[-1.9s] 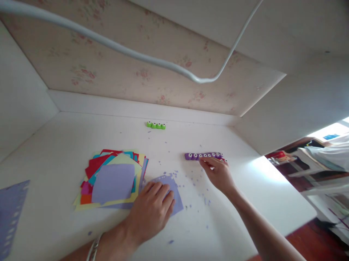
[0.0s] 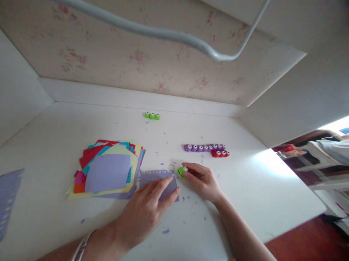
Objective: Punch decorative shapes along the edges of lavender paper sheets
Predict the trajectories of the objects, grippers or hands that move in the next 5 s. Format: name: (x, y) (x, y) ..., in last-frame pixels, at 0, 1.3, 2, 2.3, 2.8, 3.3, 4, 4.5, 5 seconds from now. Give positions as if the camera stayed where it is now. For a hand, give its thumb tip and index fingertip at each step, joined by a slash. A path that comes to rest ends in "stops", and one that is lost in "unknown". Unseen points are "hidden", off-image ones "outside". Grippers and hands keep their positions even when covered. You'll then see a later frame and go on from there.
left hand: (162, 198)/(179, 191) (170, 203)/(179, 190) (175, 207)/(175, 188) unknown
right hand: (185, 174)/(181, 167) (182, 176)/(178, 168) (184, 177)/(180, 170) (183, 177)/(179, 170) (185, 171)/(182, 167) (178, 168)/(176, 171) (178, 170)/(177, 173) (179, 168)/(175, 170) (184, 175)/(180, 171)

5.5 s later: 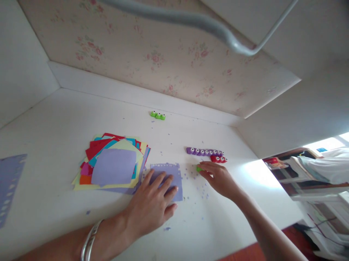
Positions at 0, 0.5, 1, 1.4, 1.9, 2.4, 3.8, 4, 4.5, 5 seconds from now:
green craft punch: (200, 169) (208, 162) (210, 159) stops
green craft punch: (162, 117) (162, 117) (162, 117) (162, 117) (166, 125) (188, 166) (188, 170) stops
small lavender paper sheet with punched edges: (165, 182) (165, 182) (165, 182) (165, 182) (164, 181) (167, 182) (172, 179) stops
left hand: (178, 206)/(178, 189) (178, 205)/(178, 190) (178, 205)/(178, 189) (174, 199)/(179, 187) (170, 197)/(178, 190) stops
right hand: (202, 170)/(196, 168) (213, 164)/(209, 161) (211, 159)/(208, 153) (170, 130)/(165, 124) (166, 124)/(165, 124) (191, 170)/(189, 163) (192, 172)/(187, 166) stops

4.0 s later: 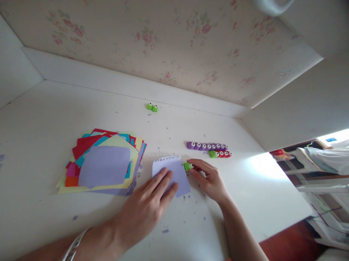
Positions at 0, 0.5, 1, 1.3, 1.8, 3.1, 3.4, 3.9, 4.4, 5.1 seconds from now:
right hand: (192, 170)/(187, 163) (192, 170)/(187, 163) (191, 170)/(186, 163) (192, 170)/(187, 163) (191, 171)/(186, 163) (193, 168)/(189, 162) (191, 169)/(188, 165) (186, 167)/(184, 167) (186, 167)/(184, 167) (185, 169)/(183, 170)

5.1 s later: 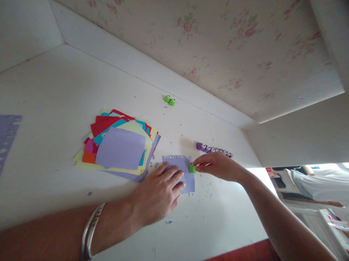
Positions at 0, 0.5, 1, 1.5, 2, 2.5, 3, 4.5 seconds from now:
green craft punch: (193, 168) (192, 169) (192, 169) (195, 170) (206, 168) (209, 166) hidden (217, 159)
green craft punch: (172, 102) (172, 102) (172, 102) (172, 102) (172, 102) (172, 102) (172, 102) (202, 170)
right hand: (196, 168)/(193, 168) (195, 169)/(194, 168) (194, 170)/(196, 170) (197, 174)/(190, 169) (211, 169)/(200, 169) (215, 170)/(208, 165) unknown

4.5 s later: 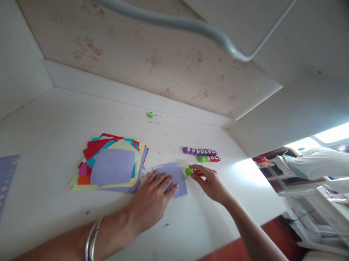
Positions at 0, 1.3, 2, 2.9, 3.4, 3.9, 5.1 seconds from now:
green craft punch: (189, 171) (187, 175) (186, 175) stops
right hand: (192, 174)/(189, 168) (191, 178)/(186, 171) (190, 178)/(185, 171) (187, 179)/(182, 172) (186, 175)/(184, 175) (185, 175)/(184, 175) (185, 178)/(180, 176)

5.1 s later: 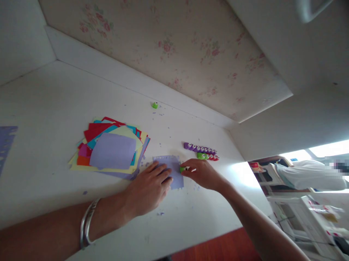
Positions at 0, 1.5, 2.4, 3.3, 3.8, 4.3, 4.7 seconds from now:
green craft punch: (183, 170) hidden (197, 156) stops
green craft punch: (155, 105) (155, 105) (171, 122) (188, 172) (186, 172) (183, 174) (182, 173)
left hand: (170, 187)/(174, 181) (171, 188)/(174, 180) (162, 185)/(174, 177) (165, 184)/(174, 179) (166, 184)/(174, 180) (170, 188)/(173, 179) (172, 188)/(175, 178)
right hand: (183, 172)/(179, 169) (181, 141)/(178, 135) (171, 127)/(169, 122) (189, 176)/(185, 168) (187, 176)/(182, 167) (186, 178)/(181, 168) (185, 178)/(182, 169)

